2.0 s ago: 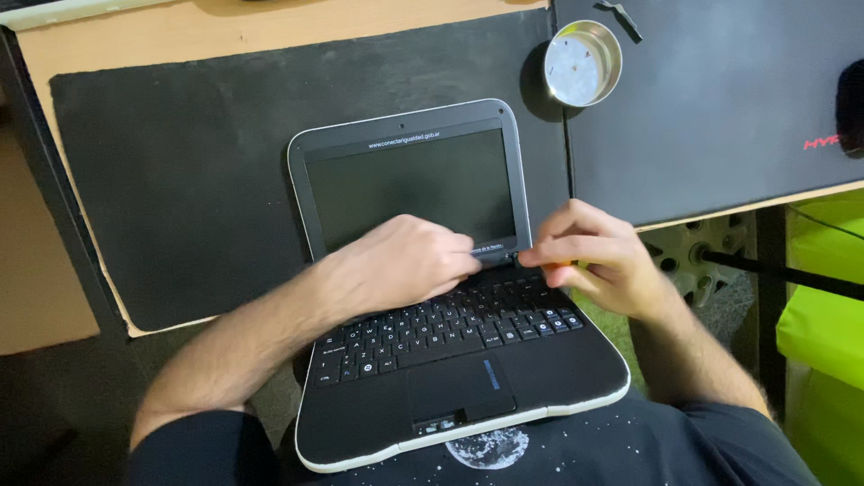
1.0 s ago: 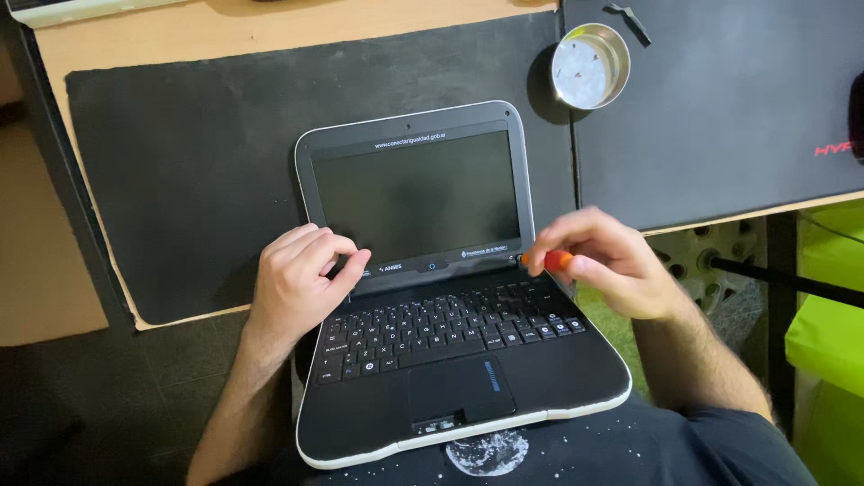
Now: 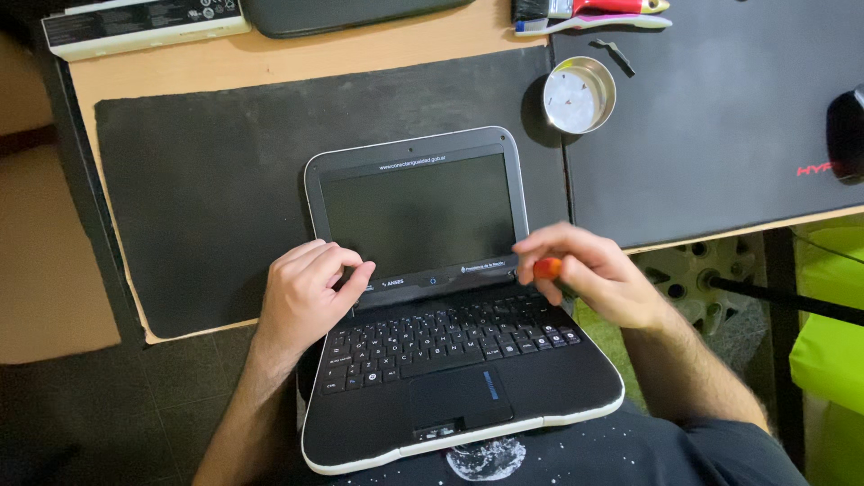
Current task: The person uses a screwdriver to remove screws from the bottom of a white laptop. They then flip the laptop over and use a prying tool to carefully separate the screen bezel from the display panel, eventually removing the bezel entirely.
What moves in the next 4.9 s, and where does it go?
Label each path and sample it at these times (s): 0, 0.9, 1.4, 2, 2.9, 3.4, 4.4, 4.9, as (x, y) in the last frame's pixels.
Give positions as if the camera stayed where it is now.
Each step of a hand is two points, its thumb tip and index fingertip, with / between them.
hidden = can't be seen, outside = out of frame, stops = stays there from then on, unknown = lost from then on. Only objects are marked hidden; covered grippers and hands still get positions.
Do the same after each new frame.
orange-handled screwdriver: (545, 269) (545, 246) (549, 241) (543, 241) (545, 280) (539, 272) (541, 268) (543, 265)
right hand: (561, 263)/(521, 252) (550, 248)/(528, 242) (559, 243)/(535, 232) (554, 240)/(534, 233) (537, 311)/(547, 268) (552, 274)/(519, 271) (528, 287)/(525, 264) (534, 280)/(531, 260)

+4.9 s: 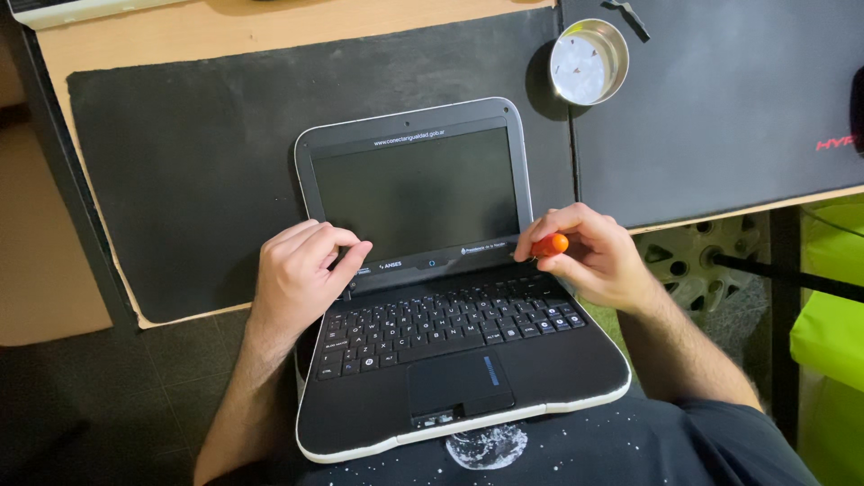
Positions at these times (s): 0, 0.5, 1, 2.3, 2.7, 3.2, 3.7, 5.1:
orange-handled screwdriver: (547, 247) (573, 210) (654, 102) (637, 111) (441, 222) (352, 276) (336, 305) (330, 320)
small black and white laptop: (436, 279) (437, 279) (437, 281) (433, 281) (421, 290) (425, 288) (424, 288) (431, 288)
left hand: (365, 238)/(353, 251) (365, 238)/(353, 251) (366, 239)/(355, 251) (363, 239)/(347, 250) (316, 245)/(321, 246) (344, 278)/(324, 275) (350, 282)/(322, 287) (350, 281)/(316, 287)
right hand: (537, 263)/(534, 241) (574, 213)/(578, 196) (613, 95)/(642, 89) (615, 125)/(603, 123) (421, 257)/(406, 214) (344, 288)/(329, 278) (335, 332)/(317, 313) (325, 323)/(318, 336)

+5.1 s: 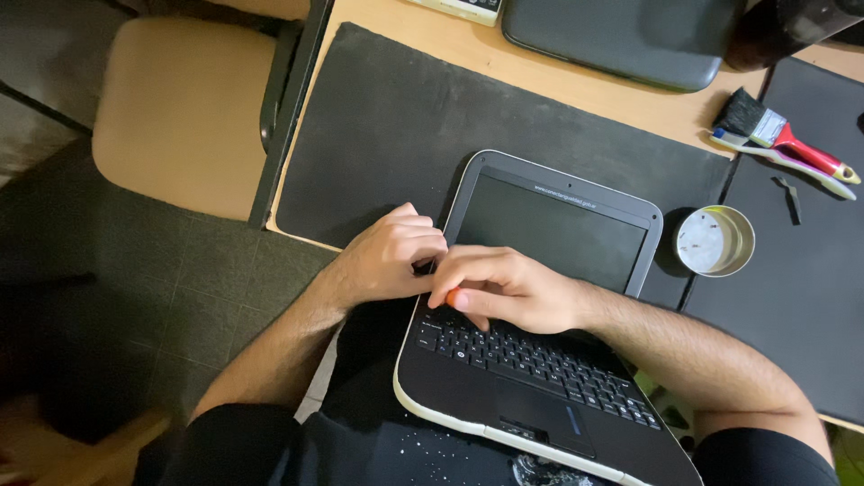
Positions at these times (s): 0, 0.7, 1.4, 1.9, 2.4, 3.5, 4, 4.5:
orange-handled screwdriver: (455, 298) (464, 284) (461, 275) (471, 265) (470, 268) (471, 279) (469, 267) (492, 258)
right hand: (453, 298)/(437, 306) (455, 314)/(441, 279) (455, 284)/(442, 274) (461, 279)/(447, 272) (458, 282)/(446, 275) (463, 314)/(454, 269) (449, 287)/(443, 271) (474, 274)/(464, 260)

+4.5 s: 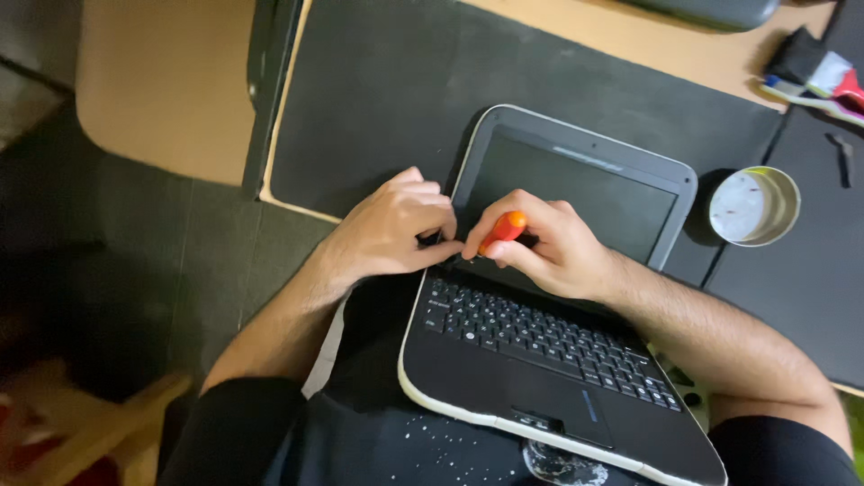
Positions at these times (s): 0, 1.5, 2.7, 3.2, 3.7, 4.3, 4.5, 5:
orange-handled screwdriver: (502, 231) (755, 287) (769, 196) (763, 175) (762, 169) stops
small black and white laptop: (535, 290) (552, 294) (533, 284) stops
left hand: (464, 245)/(445, 242) (459, 223)/(460, 201) (660, 188)/(684, 164) (657, 184)/(682, 161) (658, 184)/(681, 163) stops
right hand: (482, 249)/(471, 233) (736, 293)/(714, 240) (746, 191)/(728, 178) (741, 166)/(738, 159) (716, 168)/(843, 135) (716, 164)/(810, 132) (717, 162)/(821, 131) (718, 163)/(828, 128)

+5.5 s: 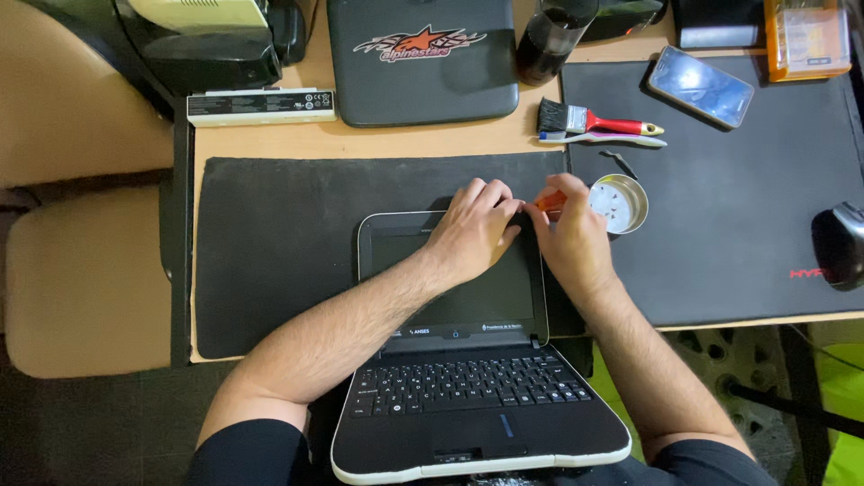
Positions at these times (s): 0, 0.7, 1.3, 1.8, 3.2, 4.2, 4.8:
orange-handled screwdriver: (549, 203) (563, 185) (574, 181) (574, 178) (583, 171) (573, 177) (556, 191)
right hand: (530, 209)/(554, 182) (536, 199)/(577, 150) (542, 195)/(594, 142) (539, 200)/(593, 136) (544, 198)/(611, 134) (546, 202)/(602, 139) (538, 210)/(569, 161)

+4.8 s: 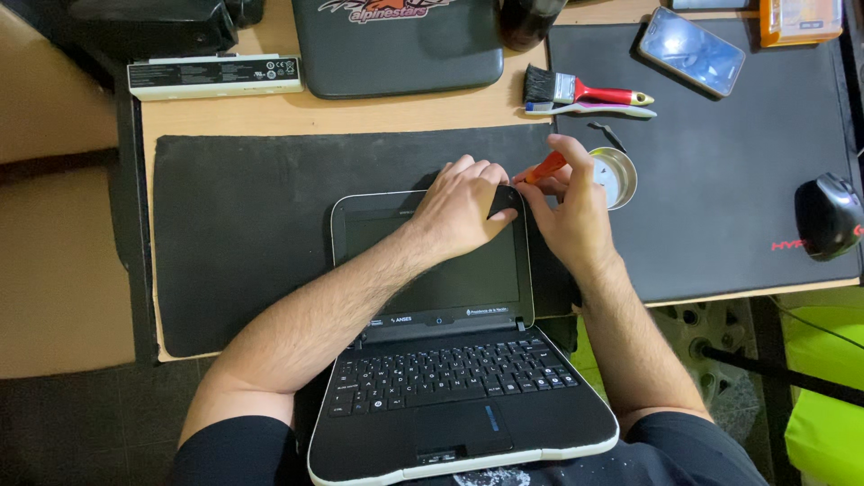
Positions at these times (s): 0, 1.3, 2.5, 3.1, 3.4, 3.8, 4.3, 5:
orange-handled screwdriver: (543, 169) (571, 149) (548, 167) (564, 157) (572, 163) (576, 197) stops
right hand: (523, 189)/(557, 136) (538, 166)/(598, 112) (523, 183)/(570, 135) (530, 176)/(600, 117) (537, 179)/(605, 128) (535, 206)/(595, 171) (530, 204)/(585, 182) (540, 202)/(584, 178)

